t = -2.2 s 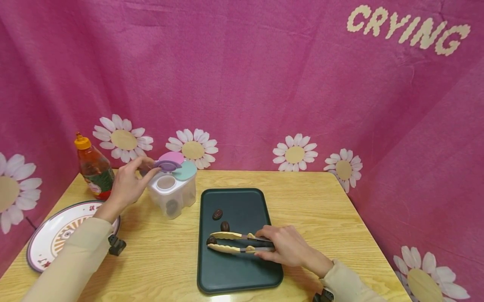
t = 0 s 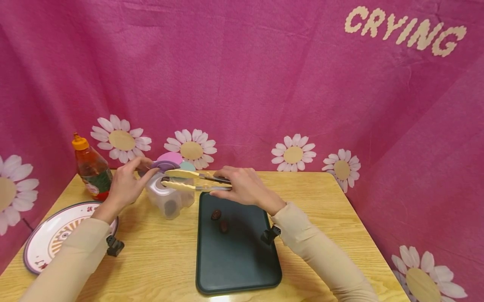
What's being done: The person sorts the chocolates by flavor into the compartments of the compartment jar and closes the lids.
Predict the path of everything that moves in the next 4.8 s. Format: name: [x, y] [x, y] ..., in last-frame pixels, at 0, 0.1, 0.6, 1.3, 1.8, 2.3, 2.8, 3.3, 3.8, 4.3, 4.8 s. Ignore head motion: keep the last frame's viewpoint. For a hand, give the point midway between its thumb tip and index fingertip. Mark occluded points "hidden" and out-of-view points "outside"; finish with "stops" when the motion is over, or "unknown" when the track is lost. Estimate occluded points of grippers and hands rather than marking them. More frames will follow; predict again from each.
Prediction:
metal tongs with yellow tips: [200, 188] [200, 189] [216, 196] [249, 220] [255, 236] [253, 237] [249, 229] [233, 209] [205, 189] [201, 189] [229, 200]
dark brown oval chocolate: [224, 226] [224, 226] [224, 226] [224, 226] [224, 226] [223, 227] [217, 218] [198, 196] [171, 177] hidden hidden
right hand: [217, 185] [218, 185] [233, 191] [264, 211] [268, 227] [266, 230] [263, 223] [249, 206] [224, 185] [219, 184] [243, 195]

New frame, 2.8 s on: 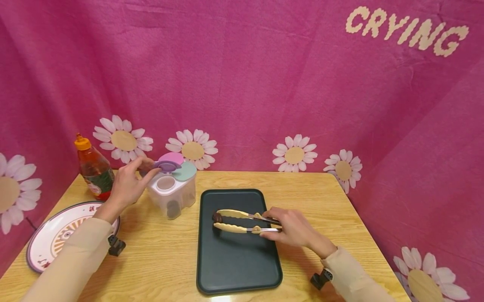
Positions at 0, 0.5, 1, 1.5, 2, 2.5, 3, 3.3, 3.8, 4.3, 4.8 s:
metal tongs with yellow tips: [250, 229] [234, 210] [206, 189] [202, 189] [229, 200] [244, 218] [244, 222] [242, 221] [232, 206] [213, 191] [199, 189]
dark brown oval chocolate: [218, 218] [199, 196] [172, 177] hidden hidden hidden hidden hidden hidden hidden hidden
dark brown oval chocolate: [217, 215] [217, 215] [217, 215] [217, 215] [217, 215] [217, 215] [218, 214] [215, 213] [199, 197] [178, 181] [166, 180]
right hand: [264, 223] [250, 206] [225, 186] [220, 184] [244, 195] [257, 211] [257, 216] [255, 215] [247, 202] [229, 188] [217, 184]

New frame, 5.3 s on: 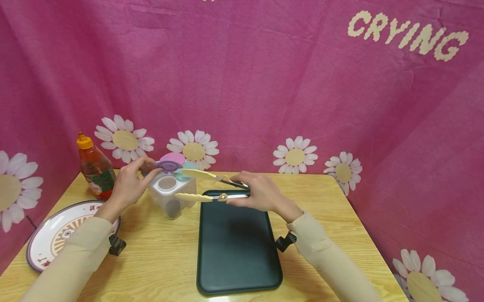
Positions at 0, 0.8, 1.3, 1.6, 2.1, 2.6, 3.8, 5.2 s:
metal tongs with yellow tips: [216, 198] [260, 203] [287, 200] [294, 206] [294, 211] [292, 219] [300, 215] [300, 215]
purple flip lid of the compartment jar: [168, 166] [168, 166] [168, 166] [168, 166] [168, 167] [168, 167] [168, 166] [164, 175]
left hand: [165, 167] [166, 167] [165, 168] [166, 168] [166, 168] [166, 168] [166, 168] [164, 177]
right hand: [233, 190] [273, 196] [297, 196] [303, 201] [304, 209] [302, 219] [243, 190] [179, 178]

